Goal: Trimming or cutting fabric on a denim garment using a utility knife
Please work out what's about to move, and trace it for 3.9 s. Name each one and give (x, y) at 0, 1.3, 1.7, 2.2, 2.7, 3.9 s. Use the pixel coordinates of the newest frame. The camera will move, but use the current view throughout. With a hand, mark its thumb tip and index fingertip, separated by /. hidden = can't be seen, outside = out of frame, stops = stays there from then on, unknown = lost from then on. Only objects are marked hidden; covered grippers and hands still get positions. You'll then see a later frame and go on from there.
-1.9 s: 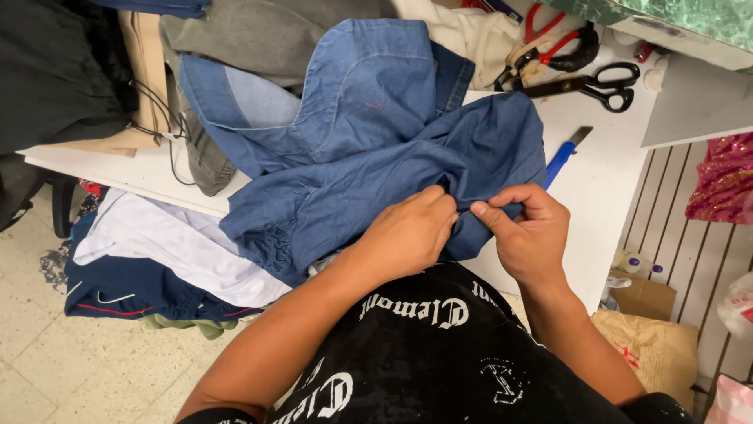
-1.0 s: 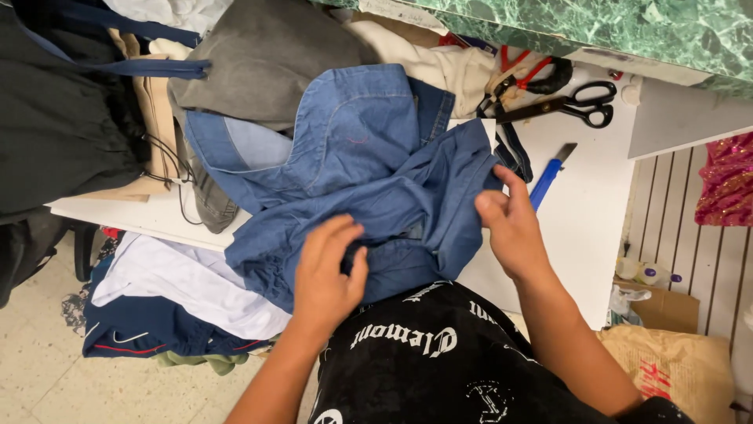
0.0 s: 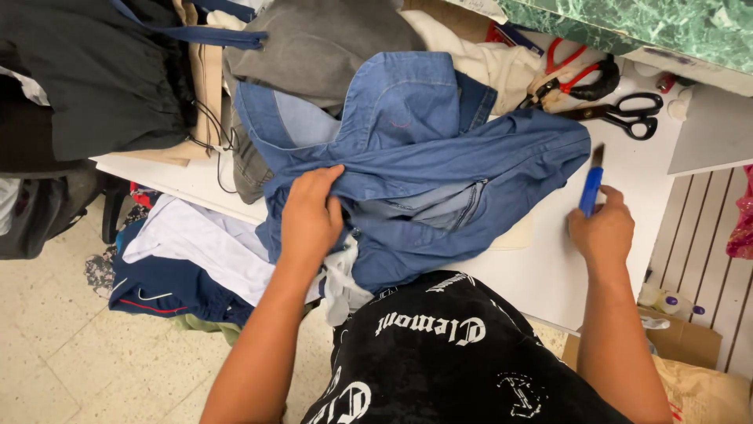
blue denim garment: (406, 183) (392, 170) (385, 169) (386, 170) (404, 175) (406, 176)
blue utility knife: (592, 188) (477, 230) (486, 258) (486, 265) (566, 243) (510, 301)
left hand: (327, 200)/(340, 168) (401, 250)/(403, 249) (409, 231)/(413, 223) (408, 246)/(405, 242) (411, 238)/(415, 231) (412, 273)/(426, 264)
right hand: (580, 212)/(602, 190) (427, 222)/(447, 196) (433, 243)/(451, 220) (425, 255)/(443, 239) (528, 223)/(491, 204) (440, 275)/(457, 270)

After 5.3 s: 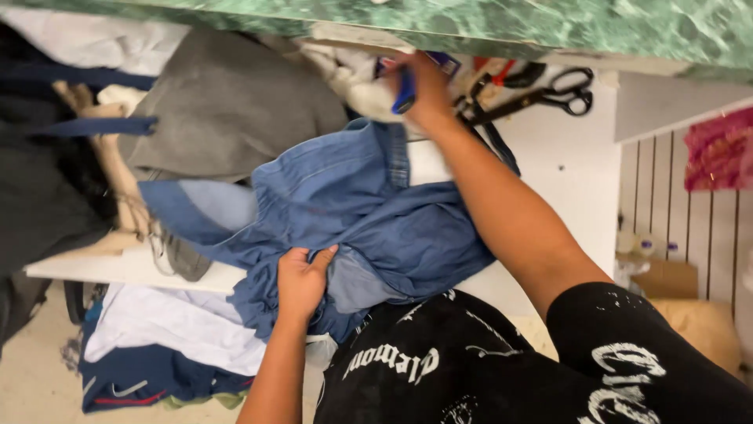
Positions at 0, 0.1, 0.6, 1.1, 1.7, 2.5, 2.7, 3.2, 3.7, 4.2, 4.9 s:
blue denim garment: (347, 218) (342, 225) (338, 219) (318, 239) (312, 241) (332, 228) (336, 224) (340, 237) (346, 231) (341, 235) (322, 270)
blue utility knife: (405, 90) (420, 77) (391, 120) (552, 250) (480, 319) (399, 143) (421, 143) (483, 326) (471, 328) (491, 320) outside
blue and red packet: (440, 64) (400, 67) (385, 73) (357, 85) (357, 85) (357, 85) (357, 85) (357, 85) (357, 85) (357, 85) hidden
left hand: (334, 247)/(333, 243) (335, 246)/(321, 268) (336, 244)/(336, 244) (391, 298)/(390, 284) (382, 295)/(380, 283) (344, 259)/(342, 256) (341, 258)/(344, 255) (402, 290)/(381, 285) (368, 287)/(370, 282) (385, 274)/(386, 276) (396, 322)/(405, 310)
right hand: (389, 71)/(388, 69) (409, 69)/(427, 60) (375, 120)/(363, 107) (474, 244)/(471, 237) (395, 300)/(403, 284) (362, 107)/(367, 100) (377, 117)/(393, 105) (410, 308)/(413, 284) (381, 297)/(399, 295) (394, 290)/(417, 275) (460, 375)/(448, 371)

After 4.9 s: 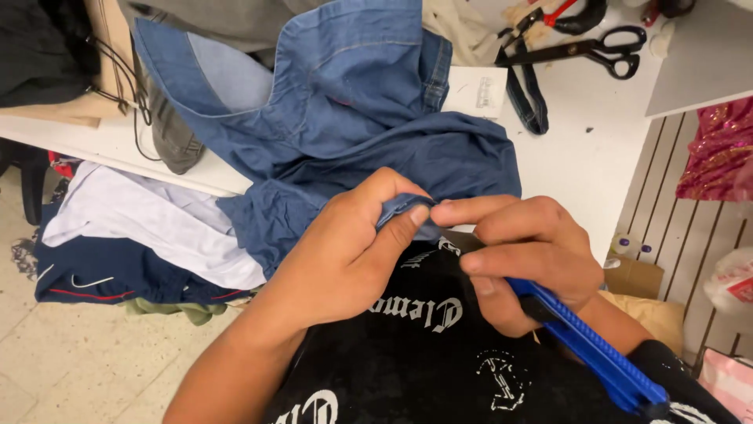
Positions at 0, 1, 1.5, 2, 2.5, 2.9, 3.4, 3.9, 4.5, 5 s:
blue denim garment: (347, 135) (360, 131) (367, 126) (371, 124) (372, 123) (373, 119) (369, 124) (373, 122) (361, 133) (357, 133)
blue utility knife: (571, 332) (571, 299) (570, 298) (577, 279) (574, 298) (570, 302) (604, 283) (553, 224) (529, 241) (538, 252)
left hand: (420, 211)/(426, 206) (448, 218)/(449, 211) (441, 219)/(444, 214) (443, 201)/(451, 199) (457, 207)/(460, 208) (458, 198)/(466, 215) (464, 198)/(470, 200) (412, 183)/(398, 169) (413, 196)/(408, 189) (411, 203)/(409, 199)
right hand: (484, 271)/(472, 265) (497, 244)/(515, 236) (489, 240)/(495, 231) (493, 224)/(506, 215) (472, 223)/(477, 217) (477, 230)/(482, 226) (499, 235)/(493, 223) (433, 188)/(459, 185) (422, 191)/(450, 191) (429, 194)/(459, 199)

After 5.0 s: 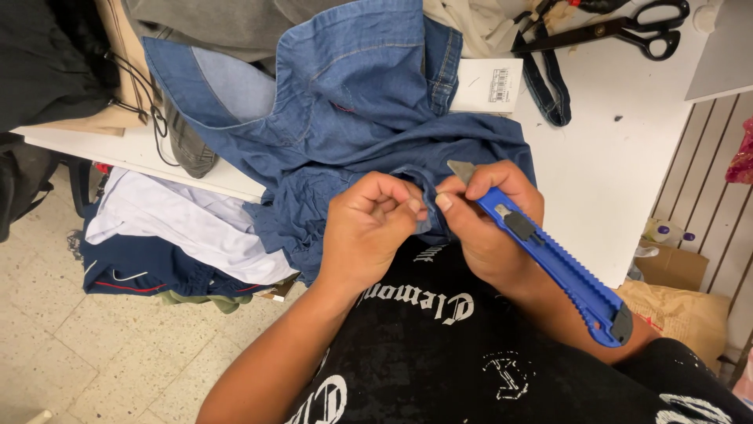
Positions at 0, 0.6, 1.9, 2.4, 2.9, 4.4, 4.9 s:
blue utility knife: (547, 257) (527, 279) (550, 247) (559, 289) (532, 300) (561, 308) (550, 265)
left hand: (417, 205)/(414, 200) (416, 209)/(416, 206) (404, 215)/(415, 196) (418, 238)/(418, 228) (413, 239)/(416, 230) (434, 255)/(433, 247) (411, 213)/(404, 185)
right hand: (433, 196)/(464, 201) (427, 206)/(463, 213) (430, 214)/(459, 205) (465, 252)/(451, 231) (447, 256)/(456, 240) (458, 262)/(458, 258) (427, 230)/(453, 226)

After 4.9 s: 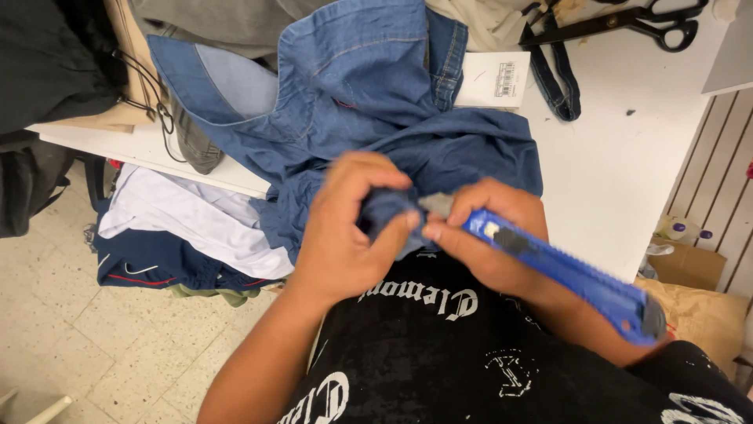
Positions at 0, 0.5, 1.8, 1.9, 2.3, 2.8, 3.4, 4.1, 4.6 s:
blue denim garment: (359, 135) (356, 136) (354, 135) (352, 135) (355, 136) (350, 133) (348, 134) stops
blue utility knife: (553, 266) (534, 222) (514, 249) (498, 255) (503, 253) (526, 288) (529, 300) (522, 294) (515, 285)
left hand: (412, 213)/(404, 185) (413, 217)/(404, 204) (405, 190)/(398, 190) (404, 192)/(402, 191) (406, 210)/(397, 216) (398, 188)/(389, 195) (411, 214)/(400, 217) (409, 218)/(402, 213) (405, 223)/(403, 222)
right hand: (429, 229)/(455, 226) (420, 203)/(446, 198) (431, 195)/(447, 192) (423, 200)/(443, 193) (421, 195)/(445, 189) (444, 230)/(431, 219) (456, 240)/(481, 236) (468, 248)/(489, 238) (457, 239)/(470, 233)

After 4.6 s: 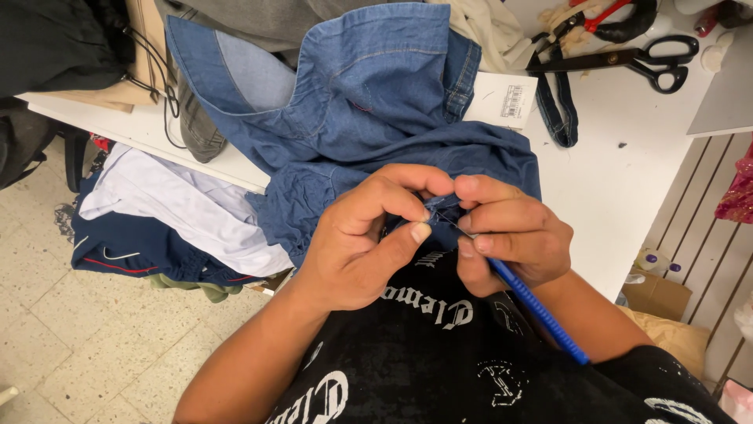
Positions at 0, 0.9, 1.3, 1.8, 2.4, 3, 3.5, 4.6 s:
blue utility knife: (524, 294) (561, 229) (556, 260) (562, 263) (542, 328) (558, 286) (549, 317) (549, 321)
left hand: (424, 225)/(423, 224) (408, 202)/(403, 198) (435, 211)/(416, 206) (415, 215)/(415, 215) (418, 216)/(419, 221) (445, 201)/(450, 205) (457, 209)/(459, 208) (464, 219)/(468, 218)
right hand: (468, 246)/(483, 241) (447, 215)/(483, 204) (437, 217)/(470, 213) (443, 208)/(472, 211) (470, 257)/(471, 244) (504, 223)/(511, 212) (493, 234)/(503, 220) (486, 241)/(508, 240)

